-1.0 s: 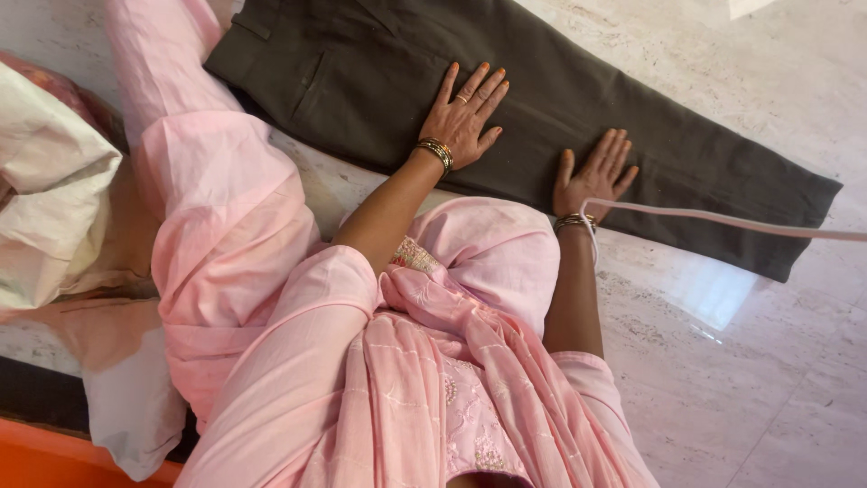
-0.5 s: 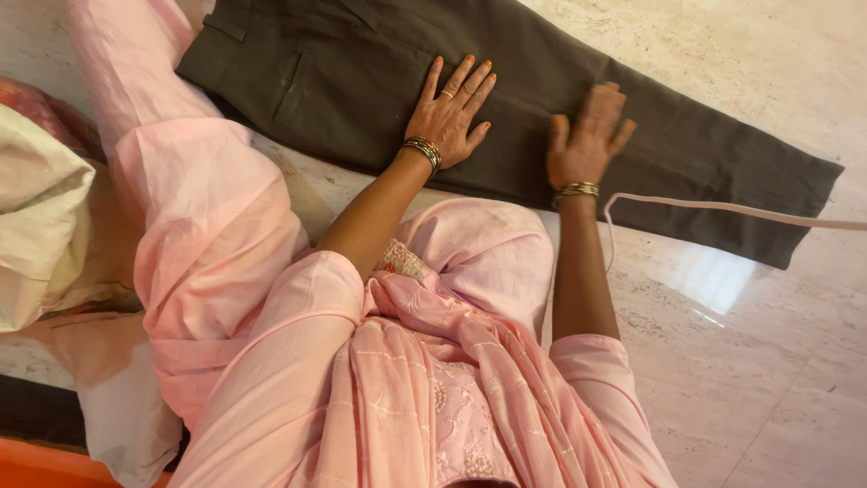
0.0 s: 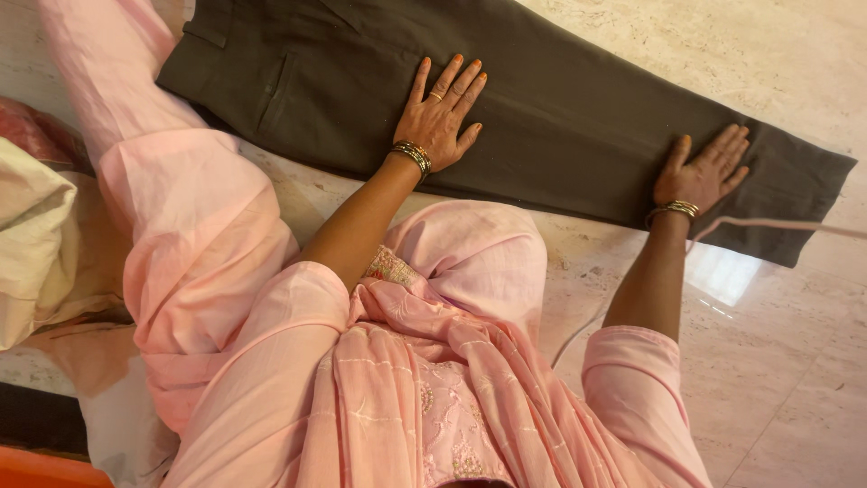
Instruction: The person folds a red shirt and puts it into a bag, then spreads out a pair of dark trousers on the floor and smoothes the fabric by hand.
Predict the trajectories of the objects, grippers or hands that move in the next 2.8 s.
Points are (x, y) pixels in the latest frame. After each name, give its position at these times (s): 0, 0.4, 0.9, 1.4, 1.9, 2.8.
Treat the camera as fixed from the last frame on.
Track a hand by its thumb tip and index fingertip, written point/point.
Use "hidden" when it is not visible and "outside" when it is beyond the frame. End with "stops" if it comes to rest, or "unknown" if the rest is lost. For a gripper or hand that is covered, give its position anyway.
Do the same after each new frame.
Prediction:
left hand: (479, 126)/(482, 74) (481, 127)/(483, 75) (474, 129)/(479, 77) (508, 152)/(511, 100) (339, 59)/(305, 8) (321, 40)/outside
right hand: (685, 135)/(738, 124) (570, 120)/(613, 88) (744, 157)/(801, 154) (759, 173)/(783, 184) (769, 171)/(803, 178) (705, 149)/(755, 145)

